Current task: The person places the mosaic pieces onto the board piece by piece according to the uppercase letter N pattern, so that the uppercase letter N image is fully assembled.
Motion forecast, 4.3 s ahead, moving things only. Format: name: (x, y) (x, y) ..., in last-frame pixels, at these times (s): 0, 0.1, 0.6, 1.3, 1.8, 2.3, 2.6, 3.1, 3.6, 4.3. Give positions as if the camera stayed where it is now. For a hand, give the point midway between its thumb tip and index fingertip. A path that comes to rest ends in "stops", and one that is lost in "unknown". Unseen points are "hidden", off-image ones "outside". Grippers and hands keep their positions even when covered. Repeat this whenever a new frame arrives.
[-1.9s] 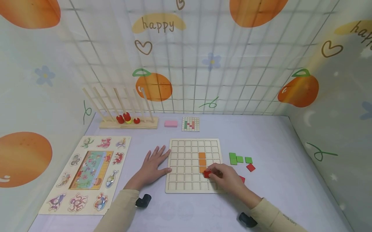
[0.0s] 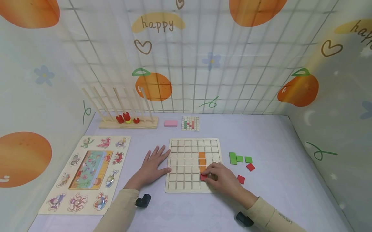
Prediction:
red square mosaic tile: (241, 179) (241, 179) (241, 179) (241, 179) (241, 179) (241, 179) (241, 179) (238, 176) (236, 173) (235, 171)
right hand: (202, 178) (202, 178) (202, 177) (209, 176) (222, 174) (233, 175) (236, 178) (236, 176) (233, 173) (233, 171)

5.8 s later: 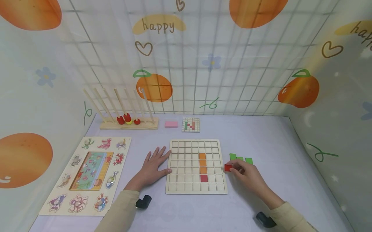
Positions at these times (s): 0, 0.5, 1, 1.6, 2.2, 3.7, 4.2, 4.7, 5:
red square mosaic tile: (228, 168) (222, 168) (214, 169) (204, 170) (198, 170) stops
right hand: (227, 167) (221, 167) (213, 168) (203, 170) (197, 170) (194, 171) (194, 171) (195, 171) (197, 171)

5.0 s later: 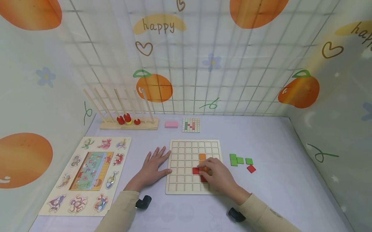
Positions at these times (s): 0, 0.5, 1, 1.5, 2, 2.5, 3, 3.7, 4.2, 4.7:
red square mosaic tile: (251, 169) (251, 169) (251, 169) (251, 169) (251, 168) (249, 168) (240, 170) (235, 170) stops
right hand: (197, 171) (207, 171) (221, 170) (239, 168) (247, 168) (246, 169) (237, 170) (234, 170) (233, 171) (231, 168)

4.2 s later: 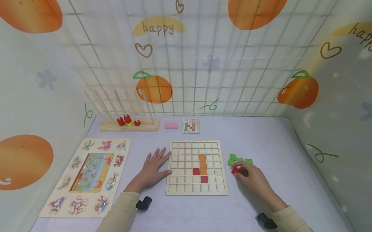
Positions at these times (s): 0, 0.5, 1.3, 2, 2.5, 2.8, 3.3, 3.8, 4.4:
red square mosaic tile: (235, 171) (233, 169) (226, 166) (215, 164) (206, 164) (201, 164) (192, 164) (188, 164) (189, 165)
right hand: (233, 171) (231, 168) (225, 165) (214, 163) (205, 163) (199, 163) (191, 163) (187, 164) (187, 164)

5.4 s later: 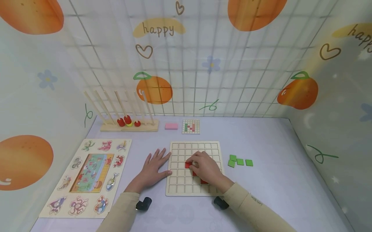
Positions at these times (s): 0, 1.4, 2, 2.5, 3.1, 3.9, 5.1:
right hand: (187, 164) (213, 164) (227, 163) (228, 164) (229, 165) (229, 164) (225, 160)

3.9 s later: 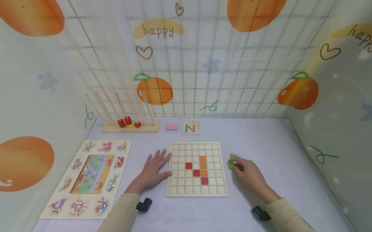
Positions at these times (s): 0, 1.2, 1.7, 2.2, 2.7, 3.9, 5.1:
green square mosaic tile: (231, 166) (226, 162) (219, 159) (209, 159) (198, 159) (183, 159) (182, 159)
right hand: (230, 165) (226, 160) (218, 159) (208, 159) (197, 158) (182, 157) (180, 159)

